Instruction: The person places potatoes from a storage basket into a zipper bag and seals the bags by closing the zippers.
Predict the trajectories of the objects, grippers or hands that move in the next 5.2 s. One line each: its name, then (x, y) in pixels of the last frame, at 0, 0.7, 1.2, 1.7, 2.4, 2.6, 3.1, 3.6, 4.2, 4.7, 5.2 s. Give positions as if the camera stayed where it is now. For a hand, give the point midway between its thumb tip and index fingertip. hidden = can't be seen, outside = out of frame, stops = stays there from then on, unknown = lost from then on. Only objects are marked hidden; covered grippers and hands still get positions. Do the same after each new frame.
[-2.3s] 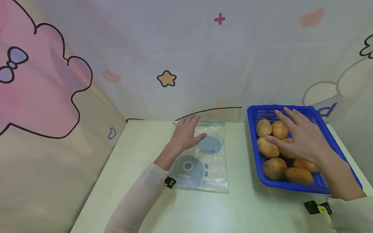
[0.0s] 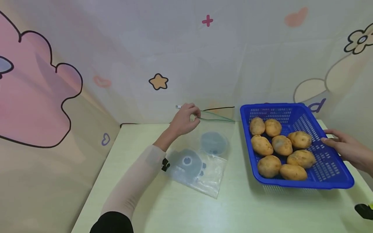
clear zipper bag with blue print: (199, 153) (233, 160) (238, 158) (237, 158) (238, 158) (238, 158) (237, 158) (232, 157) stops
left hand: (200, 118) (243, 126) (254, 129) (253, 130) (253, 127) (250, 123) (240, 130) (221, 131) (228, 130) (232, 132) (236, 132)
right hand: (317, 134) (317, 134) (318, 134) (313, 121) (257, 132) (257, 132) (261, 133) (270, 136) (266, 137) (267, 138) (272, 141)

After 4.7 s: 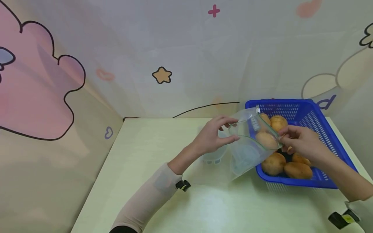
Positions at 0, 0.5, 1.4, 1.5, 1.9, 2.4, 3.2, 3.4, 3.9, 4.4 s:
smooth oval potato: (298, 170) (298, 170) (296, 170) (297, 170) (302, 166) (279, 133) (256, 132) (254, 135) (240, 148) (236, 152)
right hand: (272, 136) (278, 139) (289, 167) (290, 167) (294, 159) (280, 130) (256, 130) (255, 133) (261, 134) (272, 152)

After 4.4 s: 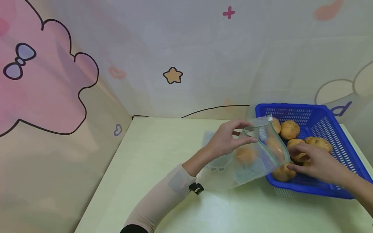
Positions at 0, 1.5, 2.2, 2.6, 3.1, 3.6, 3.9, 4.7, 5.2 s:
smooth oval potato: (246, 155) (241, 165) (238, 166) (238, 167) (236, 167) (237, 169) (236, 168) (228, 167) (227, 167)
round brown potato: (283, 171) (280, 139) (270, 141) (248, 148) (247, 149) (247, 151) (246, 150) (243, 156) (240, 156)
large oblong potato: (317, 167) (317, 167) (317, 167) (317, 167) (317, 167) (318, 167) (310, 156) (275, 144) (257, 162)
right hand: (283, 157) (277, 138) (268, 141) (282, 140) (307, 156) (307, 161) (303, 151) (270, 139) (275, 141)

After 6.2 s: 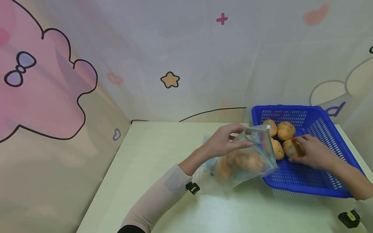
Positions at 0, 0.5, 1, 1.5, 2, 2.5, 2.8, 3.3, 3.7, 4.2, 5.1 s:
clear zipper bag with blue print: (235, 162) (236, 162) (235, 162) (236, 162) (236, 162) (236, 162) (236, 161) (241, 145) (235, 137) (229, 146) (240, 153)
smooth oval potato: (224, 170) (224, 170) (224, 169) (224, 170) (223, 169) (223, 169) (222, 169) (229, 169) (224, 170) (198, 175) (204, 176)
round brown potato: (237, 157) (237, 158) (237, 157) (237, 157) (236, 156) (235, 157) (235, 157) (234, 157) (225, 156) (204, 162) (213, 165)
large oblong potato: (252, 162) (251, 163) (251, 161) (251, 161) (246, 160) (245, 161) (242, 161) (236, 147) (229, 146) (207, 149) hidden
potato with grey patch: (293, 149) (293, 149) (291, 136) (275, 145) (265, 145) (268, 151) (264, 154) (253, 144) (238, 140) (211, 144) hidden
left hand: (249, 138) (249, 138) (249, 138) (249, 138) (250, 137) (248, 137) (247, 138) (227, 116) (216, 103) (233, 113) (258, 122)
right hand: (285, 147) (287, 148) (288, 137) (274, 141) (264, 141) (272, 149) (269, 151) (273, 121) (269, 104) (271, 127) (300, 140)

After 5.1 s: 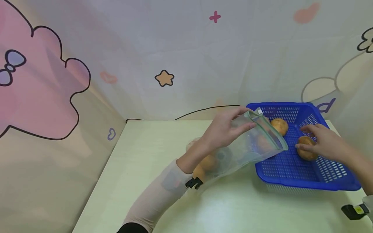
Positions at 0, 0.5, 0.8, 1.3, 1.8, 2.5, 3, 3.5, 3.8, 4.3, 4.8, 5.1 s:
potato with dark spots: (307, 148) (306, 147) (303, 139) (283, 123) (270, 129) (222, 155) (225, 162) stops
yellow oblong potato: (265, 144) (265, 144) (265, 144) (265, 144) (265, 144) (265, 144) (266, 144) (267, 142) (279, 134) (284, 120) (273, 128) (270, 129)
right hand: (292, 136) (296, 144) (294, 135) (280, 120) (269, 127) (280, 127) (264, 140) (268, 141) (278, 133) (283, 120) (274, 128) (271, 129)

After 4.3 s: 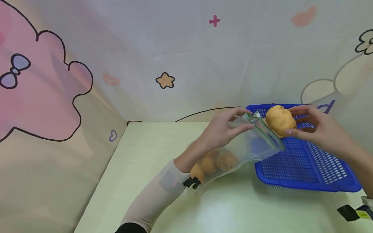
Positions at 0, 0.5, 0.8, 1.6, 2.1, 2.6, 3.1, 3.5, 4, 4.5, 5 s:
yellow oblong potato: (281, 121) (270, 129) (269, 129) (227, 145) (227, 146) (227, 145) (228, 145) (228, 145) (227, 145) (225, 145) (224, 151)
small golden potato: (279, 128) (279, 128) (279, 128) (279, 128) (279, 128) (280, 127) (277, 114) (274, 122) (270, 129) (252, 140) (241, 149)
right hand: (282, 121) (273, 129) (270, 130) (272, 119) (272, 118) (275, 125) (273, 114) (271, 120) (268, 127) (267, 130) (274, 115)

